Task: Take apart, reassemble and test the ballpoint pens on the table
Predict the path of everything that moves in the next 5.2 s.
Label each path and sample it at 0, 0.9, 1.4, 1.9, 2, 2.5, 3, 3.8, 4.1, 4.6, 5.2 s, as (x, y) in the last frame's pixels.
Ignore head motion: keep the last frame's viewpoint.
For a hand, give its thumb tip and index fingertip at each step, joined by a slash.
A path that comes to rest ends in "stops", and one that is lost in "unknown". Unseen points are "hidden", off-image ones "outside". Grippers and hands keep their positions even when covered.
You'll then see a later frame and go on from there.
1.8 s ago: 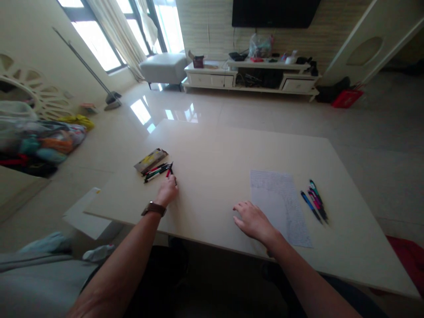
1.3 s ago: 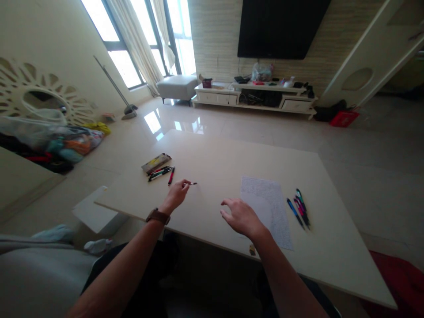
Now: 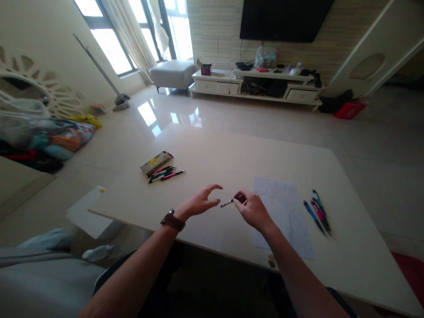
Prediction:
black and white ballpoint pen: (230, 202) (239, 196) (237, 194) (239, 196) (238, 196) (240, 194) (240, 193) (232, 193) hidden hidden hidden
left hand: (219, 199)/(222, 189) (236, 197)/(240, 200) (235, 196)/(238, 196) (236, 197)/(239, 198) (236, 197)/(239, 198) (238, 196)/(240, 195) (236, 193)/(241, 192) (234, 194)/(233, 195) (215, 195)/(214, 196) (232, 204)/(234, 194) (235, 200)/(236, 200)
right hand: (235, 200)/(234, 201) (241, 198)/(240, 194) (244, 194)/(246, 198) (245, 197)/(247, 195) (244, 196)/(246, 196) (240, 193)/(242, 192) (242, 190)/(243, 190) (252, 187)/(255, 187) (253, 184)/(256, 186) (248, 188)/(251, 189) (259, 184)/(259, 188)

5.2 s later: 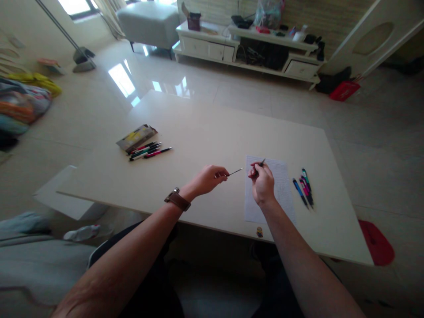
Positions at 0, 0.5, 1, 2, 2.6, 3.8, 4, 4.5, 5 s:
black pen grip section: (258, 166) (253, 167) (245, 174) (226, 178) (229, 177) (226, 172) (228, 167) (226, 171) (219, 166)
thin ink refill: (233, 172) (211, 176) (209, 190) stops
left hand: (227, 178)/(229, 179) (207, 182)/(208, 184) (227, 183)/(225, 176) (230, 180)/(230, 179) (226, 178)/(226, 185) (225, 167)/(216, 179) (226, 166)/(224, 173) (225, 164)/(218, 176) (216, 164)/(214, 167)
right hand: (254, 162)/(253, 166) (244, 164)/(247, 172) (232, 172)/(237, 180) (230, 174)/(233, 176) (233, 172)/(233, 184) (233, 171)/(234, 179) (235, 168)/(234, 178) (231, 172)/(232, 174) (233, 171)/(235, 173)

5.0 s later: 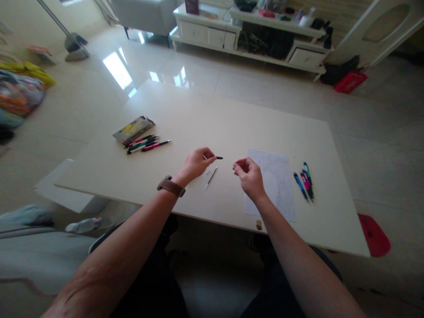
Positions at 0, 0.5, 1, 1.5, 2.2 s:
black pen grip section: (219, 158) (207, 164) (212, 169) stops
left hand: (216, 157)/(214, 160) (204, 166)/(205, 164) (204, 163)/(204, 161) (203, 161)/(203, 162) (212, 176)/(215, 178)
right hand: (233, 164)/(235, 166) (229, 168)/(229, 173) (227, 180)/(224, 178) (222, 186)/(221, 170) (219, 199)/(219, 201)

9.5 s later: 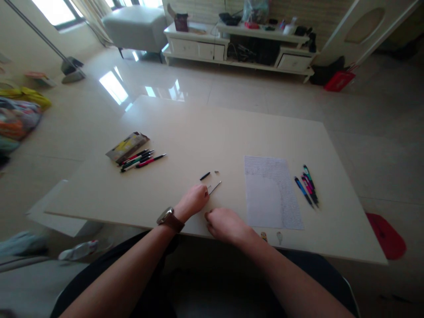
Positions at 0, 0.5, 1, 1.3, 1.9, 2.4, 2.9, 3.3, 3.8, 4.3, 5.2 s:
black and white ballpoint pen: hidden (213, 191) (213, 189) (213, 187) hidden hidden hidden (207, 182) (210, 186) (211, 187) (202, 183)
thin ink refill: (215, 188) (228, 182) (220, 185) (218, 185) (213, 180) (209, 176) (213, 180) (212, 173) (219, 179) (219, 182) (214, 177)
left hand: (206, 196)/(206, 199) (222, 193)/(218, 197) (223, 201)/(219, 196) (221, 202)/(219, 189) (221, 198)/(220, 189) (207, 188)/(206, 187) (212, 189)/(212, 190) (222, 184)/(220, 186) (219, 193)/(220, 189) (219, 193)/(220, 190) (207, 189)/(207, 184)
right hand: (210, 224)/(210, 225) (224, 181)/(223, 187) (219, 179)/(220, 183) (216, 185)/(217, 188) (212, 186)/(215, 194) (223, 183)/(224, 187) (224, 185)/(224, 187) (221, 180)/(222, 184) (227, 172)/(228, 175) (220, 177)/(222, 179) (220, 185)/(221, 184)

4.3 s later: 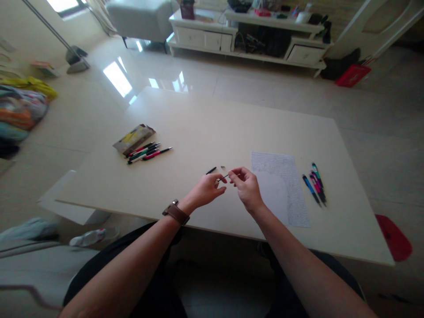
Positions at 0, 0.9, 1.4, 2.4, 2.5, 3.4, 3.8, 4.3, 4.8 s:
black and white ballpoint pen: (218, 181) (207, 177) (213, 177) (217, 181) (217, 181) (218, 184) (222, 179) (213, 170) (207, 165)
black pen grip section: (211, 170) (214, 172) (230, 178) (223, 179) (222, 180) (222, 183) (226, 177) (215, 168) (208, 160)
thin ink refill: (225, 177) (221, 171) (218, 169) hidden hidden hidden hidden hidden hidden
left hand: (226, 188)/(226, 185) (212, 183)/(213, 179) (227, 186)/(229, 184) (221, 184)/(222, 179) (219, 185)/(221, 180) (221, 189)/(220, 184) (223, 179)/(220, 185) (212, 167)/(213, 175) (210, 164)/(211, 163)
right hand: (228, 171)/(229, 174) (227, 180)/(228, 179) (231, 171)/(229, 172) (223, 179)/(227, 175) (224, 180)/(227, 175) (222, 182)/(222, 181) (231, 172)/(229, 177) (222, 183)/(220, 174) (229, 183)/(226, 179)

